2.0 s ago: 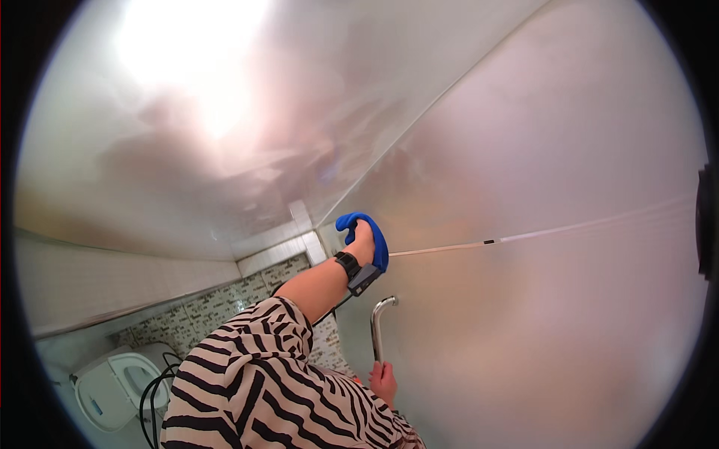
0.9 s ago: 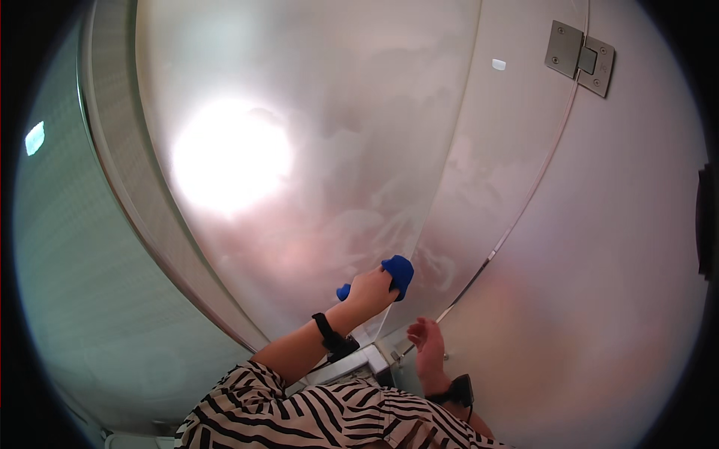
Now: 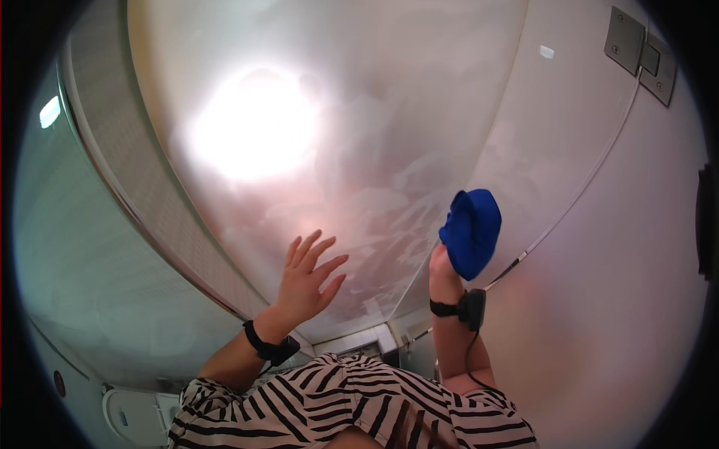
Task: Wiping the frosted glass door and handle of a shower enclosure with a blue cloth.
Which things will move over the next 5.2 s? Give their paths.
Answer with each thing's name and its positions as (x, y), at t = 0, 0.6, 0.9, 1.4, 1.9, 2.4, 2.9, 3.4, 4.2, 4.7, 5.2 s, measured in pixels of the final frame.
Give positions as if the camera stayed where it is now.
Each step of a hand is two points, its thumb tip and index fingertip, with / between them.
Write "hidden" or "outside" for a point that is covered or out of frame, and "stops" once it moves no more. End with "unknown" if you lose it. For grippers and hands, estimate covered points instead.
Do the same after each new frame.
blue cloth: (472, 232) (395, 214) (438, 179) (376, 194) (302, 216) (291, 258) (339, 245) (418, 227) (423, 226) (391, 250) (319, 268)
left hand: (341, 280)/(349, 264) (276, 297)/(282, 288) (287, 319)/(292, 318) (247, 295)/(238, 287) (252, 295)/(252, 289) (241, 301)/(245, 296) (231, 295)/(235, 295) (224, 289)/(228, 287) (226, 286)/(229, 286) (227, 292)/(231, 290) (228, 292)/(232, 289)
right hand: (462, 214)/(469, 205) (364, 214)/(393, 184) (410, 166)/(443, 144) (337, 195)/(364, 161) (282, 225)/(270, 206) (275, 273)/(270, 259) (300, 263)/(304, 239) (402, 215)/(431, 201) (418, 212)/(441, 197) (387, 233)/(412, 223) (300, 279)/(291, 265)

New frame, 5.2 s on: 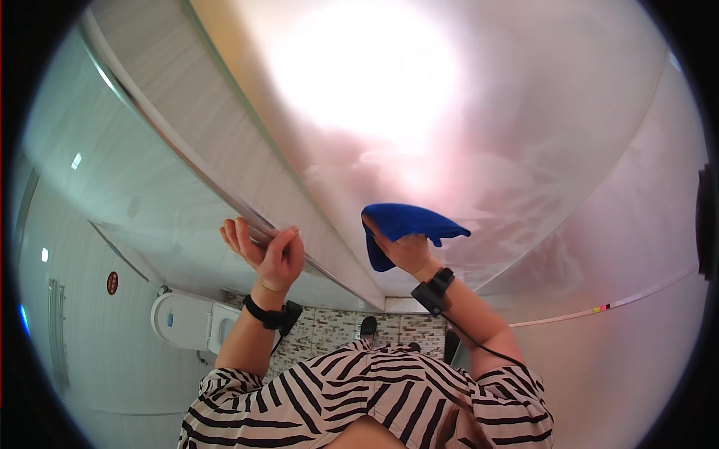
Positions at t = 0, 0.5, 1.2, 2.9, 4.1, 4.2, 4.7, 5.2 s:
blue cloth: (407, 228) (348, 218) (508, 238) (467, 238) (366, 247) (357, 247) (360, 221) (381, 243)
left hand: (288, 231)/(293, 229) (287, 229)/(291, 232) (277, 228)/(283, 230) (276, 228)/(283, 230) (293, 235)/(295, 225) (289, 233)/(289, 221) (290, 251)/(285, 235) (315, 287)/(309, 277)
right hand: (382, 234)/(376, 216) (341, 232)/(335, 217) (494, 221)/(528, 215) (447, 223)/(477, 217) (396, 236)/(383, 232) (385, 232)/(371, 230) (341, 230)/(345, 209) (367, 247)/(355, 234)

